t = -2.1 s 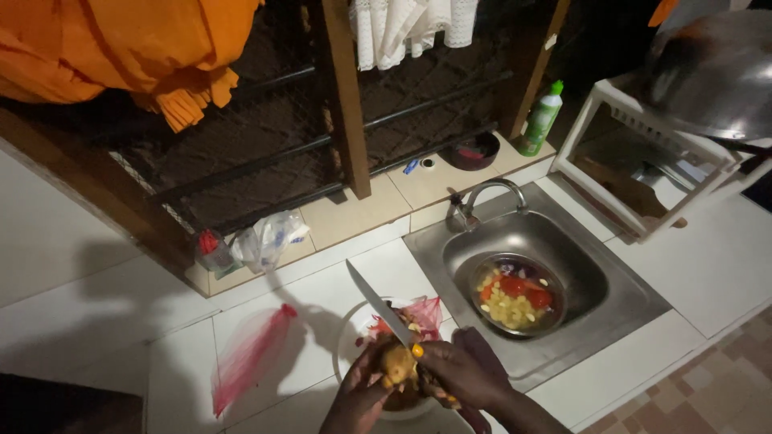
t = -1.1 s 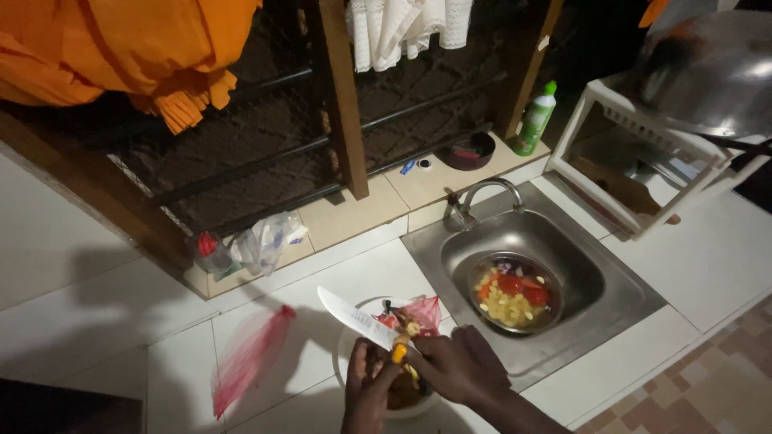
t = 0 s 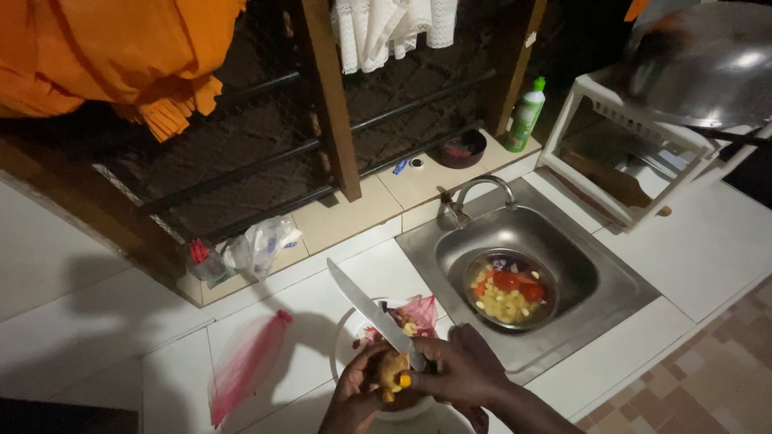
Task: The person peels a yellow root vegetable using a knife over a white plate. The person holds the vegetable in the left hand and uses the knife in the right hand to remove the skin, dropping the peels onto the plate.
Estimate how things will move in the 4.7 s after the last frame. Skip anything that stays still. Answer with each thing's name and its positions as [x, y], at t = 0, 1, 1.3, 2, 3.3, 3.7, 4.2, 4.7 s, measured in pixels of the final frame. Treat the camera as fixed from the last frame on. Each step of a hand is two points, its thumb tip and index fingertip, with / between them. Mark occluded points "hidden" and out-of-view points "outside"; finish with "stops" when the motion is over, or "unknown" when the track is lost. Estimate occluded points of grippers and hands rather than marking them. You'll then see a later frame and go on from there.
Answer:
yellow root vegetable: [391, 370] [380, 357] [386, 370] [390, 366] [375, 348] [393, 371] [398, 373] [395, 363]
left hand: [389, 392]/[387, 347] [373, 370]/[373, 336] [383, 393]/[384, 345] [392, 389]/[384, 346] [356, 355]/[376, 331] [387, 396]/[390, 344] [401, 390]/[398, 345] [397, 372]/[382, 340]
right hand: [398, 379]/[405, 369] [405, 323]/[430, 369] [405, 378]/[403, 368] [403, 369]/[428, 378] [400, 315]/[410, 357] [407, 386]/[406, 362] [416, 381]/[431, 381] [412, 372]/[433, 373]

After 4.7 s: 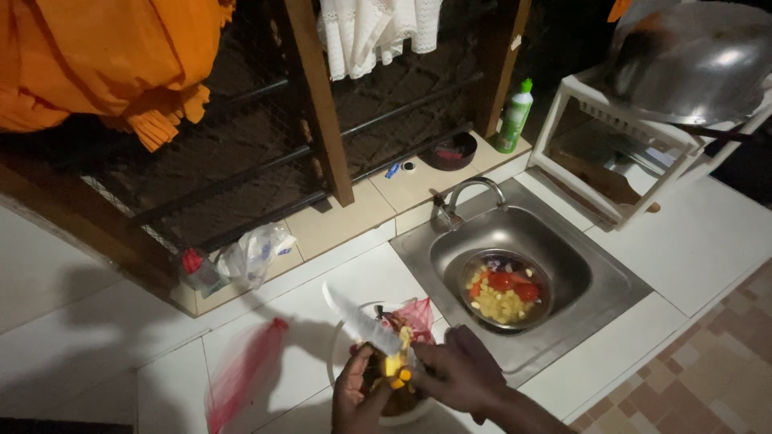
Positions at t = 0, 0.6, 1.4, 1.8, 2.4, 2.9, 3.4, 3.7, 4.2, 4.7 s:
large kitchen knife: [380, 336] [387, 313] [390, 332] [382, 345] [382, 338] [394, 328] [387, 331] [394, 332] [394, 328] [377, 337]
yellow root vegetable: [391, 368] [374, 357] [392, 382] [388, 377] [386, 368] [391, 362] [382, 357] [393, 363] [393, 365] [378, 362]
left hand: [394, 377]/[378, 344] [348, 364]/[374, 335] [395, 404]/[394, 355] [394, 397]/[381, 355] [393, 374]/[367, 342] [389, 378]/[386, 345] [393, 362]/[377, 347] [381, 368]/[373, 342] [399, 388]/[387, 342] [394, 365]/[371, 333]
right hand: [408, 376]/[429, 376] [406, 313]/[414, 335] [404, 396]/[393, 372] [403, 380]/[412, 380] [405, 360]/[423, 382] [406, 371]/[424, 371] [403, 352]/[437, 371] [418, 359]/[442, 385] [409, 375]/[423, 373] [394, 357]/[414, 373]

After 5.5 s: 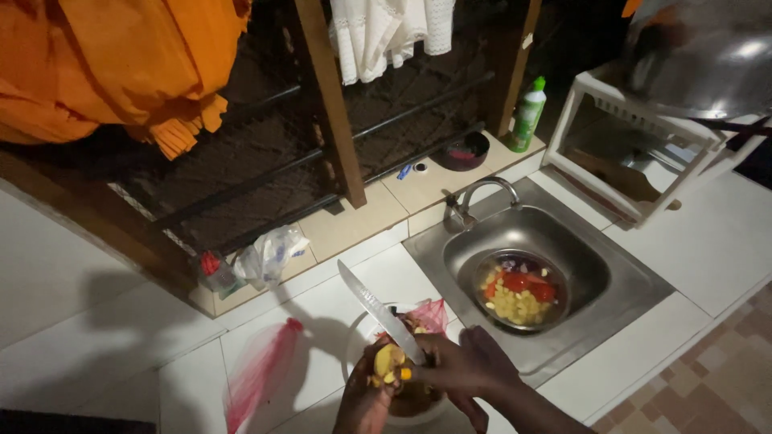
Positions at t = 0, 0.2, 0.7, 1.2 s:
left hand: [382, 381]/[383, 343] [387, 386]/[393, 344] [398, 374]/[390, 342] [400, 369]/[379, 331]
right hand: [400, 373]/[403, 351] [404, 376]/[405, 356] [405, 363]/[428, 378] [405, 353]/[438, 366]

